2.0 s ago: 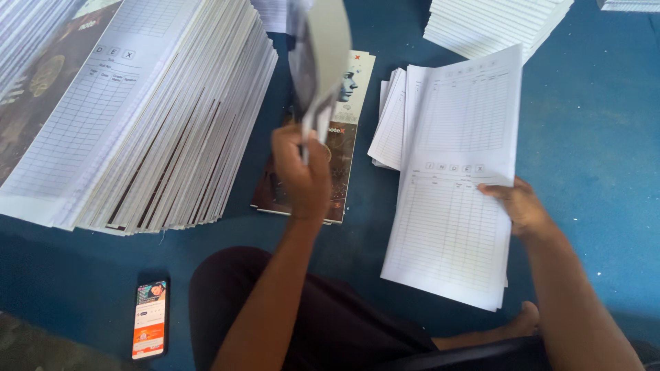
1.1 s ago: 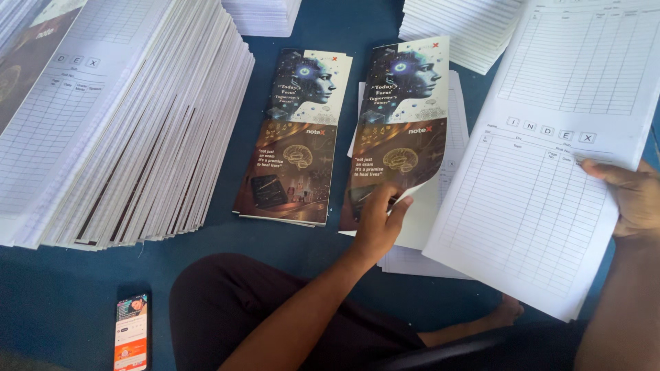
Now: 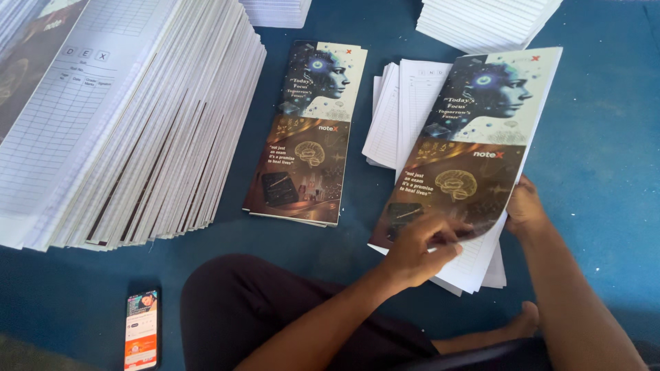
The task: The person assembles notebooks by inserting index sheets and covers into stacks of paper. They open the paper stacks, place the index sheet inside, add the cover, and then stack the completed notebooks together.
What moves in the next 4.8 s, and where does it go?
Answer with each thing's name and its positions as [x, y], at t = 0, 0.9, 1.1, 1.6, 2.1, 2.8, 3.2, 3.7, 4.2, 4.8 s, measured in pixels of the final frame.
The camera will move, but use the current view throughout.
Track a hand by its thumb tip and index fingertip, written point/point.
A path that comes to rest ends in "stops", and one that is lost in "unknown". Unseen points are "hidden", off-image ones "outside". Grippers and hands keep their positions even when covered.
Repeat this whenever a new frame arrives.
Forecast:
long folded noteX cover: [469, 147] [441, 165] [440, 168] [445, 169] [446, 167] [443, 167] [440, 165] [440, 165] [434, 166] [420, 177]
left hand: [462, 250]/[456, 243] [383, 168]/[381, 154] [385, 172]/[383, 155] [385, 170]/[387, 153] [385, 169]/[386, 152] [384, 170]/[385, 153] [386, 169]/[384, 152] [395, 176]/[386, 149] [398, 187]/[393, 164] [390, 197]/[385, 177]
right hand: [496, 179]/[492, 166] [477, 193]/[472, 181] [481, 186]/[475, 180] [484, 187]/[480, 181] [485, 187]/[477, 185] [482, 188]/[477, 184] [479, 192]/[476, 187] [478, 193]/[477, 183] [465, 189]/[462, 180] [498, 154]/[487, 154]

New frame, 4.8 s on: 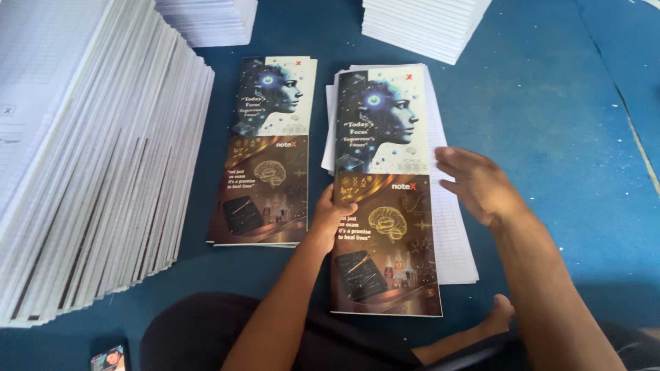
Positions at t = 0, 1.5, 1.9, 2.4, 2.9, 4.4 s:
long folded noteX cover: [384, 182] [380, 174] [383, 188] [390, 189] [392, 189] outside
left hand: [357, 206]/[349, 186] [359, 204]/[369, 198] [354, 213]/[344, 191] [357, 208]/[351, 188] [358, 205]/[354, 183] outside
right hand: [451, 154]/[442, 153] [393, 195]/[340, 185] [413, 179]/[420, 163] [418, 185]/[417, 199] [410, 193]/[413, 190] [119, 60]/[128, 69]

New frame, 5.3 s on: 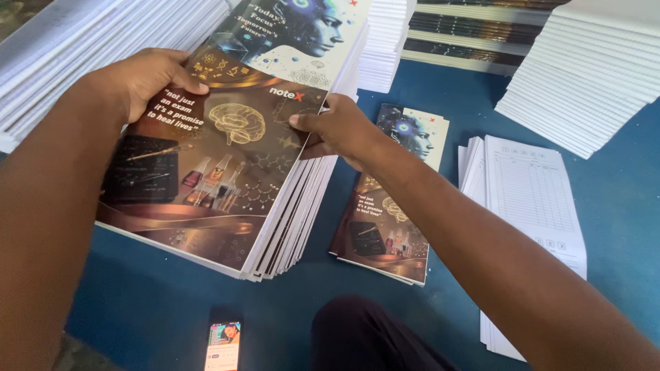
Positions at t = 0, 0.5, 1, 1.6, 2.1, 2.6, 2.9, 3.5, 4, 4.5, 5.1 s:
long folded noteX cover: [258, 91] [254, 97] [251, 103] [236, 108] [233, 96] [230, 79] stops
stack of long noteX covers: [392, 196] [392, 196] [392, 196] [392, 196] [392, 196] [392, 196] [392, 196] [407, 176] [408, 174] [436, 179] [499, 212]
left hand: [204, 89]/[208, 78] [209, 97]/[209, 91] [228, 107]/[210, 112] [212, 113]/[193, 117] [236, 68]/[231, 70] [382, 62]/[374, 45] [371, 178]/[363, 177] [343, 221]/[329, 215] [352, 209]/[344, 209] [385, 203]/[385, 204] [435, 236]/[438, 237]
right hand: [293, 118]/[298, 112] [292, 123]/[321, 120] [292, 126]/[324, 121] [276, 129]/[317, 123] [332, 141]/[341, 128] [403, 214]/[409, 200] [413, 248]/[419, 227] [408, 273]/[420, 239] [408, 275]/[416, 237] [472, 249]/[445, 257] [500, 261]/[488, 256]

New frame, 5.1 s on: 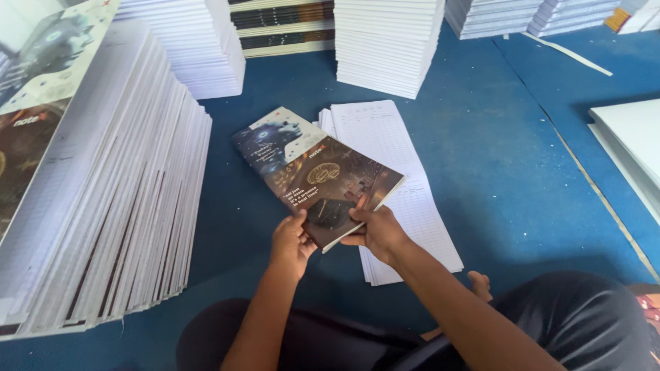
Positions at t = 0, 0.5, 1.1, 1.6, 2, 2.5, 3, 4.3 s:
stack of long noteX covers: [311, 170] [387, 167] [566, 130] outside outside outside outside outside
stack of short brown noteX covers: [650, 314] [650, 314] [650, 314] [650, 314] [650, 314] outside outside outside
left hand: [302, 210]/[308, 210] [333, 204]/[343, 201] [462, 150]/[459, 153] [573, 138]/[559, 133] [631, 194]/[600, 192] [648, 330]/[581, 266] [592, 305]/[552, 266] [640, 333]/[576, 289]
right hand: [352, 209]/[348, 208] [441, 209]/[437, 202] [636, 210]/[638, 195] outside outside outside outside outside

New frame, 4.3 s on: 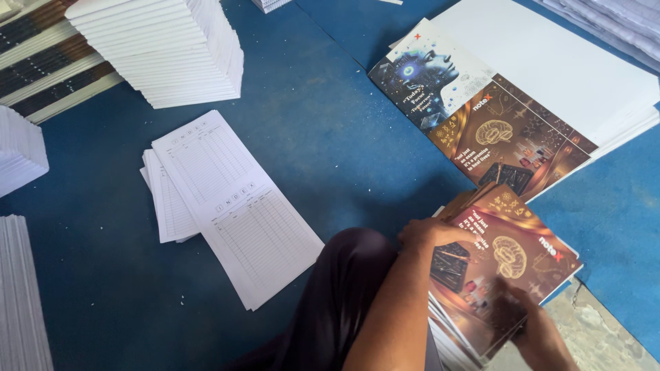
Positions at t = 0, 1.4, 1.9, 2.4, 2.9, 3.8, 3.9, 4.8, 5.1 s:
stack of short brown noteX covers: [497, 268] [501, 254] [513, 183] [323, 80] [91, 196] [91, 264] [94, 262] [123, 251] [116, 250]
left hand: [477, 243]/[435, 221] [472, 224]/[427, 219] [457, 172]/[456, 171] [282, 101]/[259, 93] [57, 231]/[22, 219] [83, 314]/[9, 288] [94, 315]/[10, 292] [113, 302]/[52, 290] [101, 297]/[51, 288]
right hand: [517, 290]/[501, 288] [518, 273]/[512, 266] [551, 202]/[549, 186] [378, 114]/[375, 91] [165, 207]/[162, 185] [168, 238]/[148, 227] [165, 241]/[147, 228] [175, 251]/[169, 235] [166, 251]/[160, 230]

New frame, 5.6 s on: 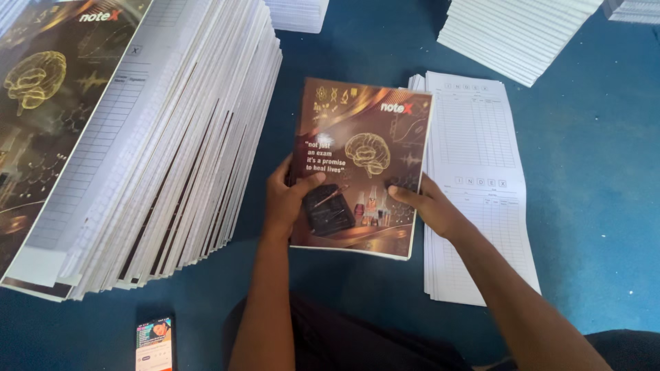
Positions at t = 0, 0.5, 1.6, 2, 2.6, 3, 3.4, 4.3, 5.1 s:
stack of short brown noteX covers: [361, 168] [348, 202] [350, 207] [357, 207] stops
stack of long index sheets: [476, 185] [476, 185] [476, 185] [477, 192] [473, 189] [470, 186] [475, 186] [641, 212] outside
left hand: [321, 178]/[311, 154] [317, 199]/[316, 197] [320, 197]/[294, 177] [413, 218]/[402, 200] [464, 221]/[448, 209] [449, 231]/[438, 215] [451, 229]/[440, 212] [451, 226]/[436, 210] [457, 232]/[442, 216]
right hand: [393, 190]/[389, 175] [378, 206]/[377, 202] [507, 244]/[520, 237] [504, 239]/[518, 236] [495, 234]/[513, 230] [506, 224]/[530, 219] [521, 224]/[517, 218] outside outside

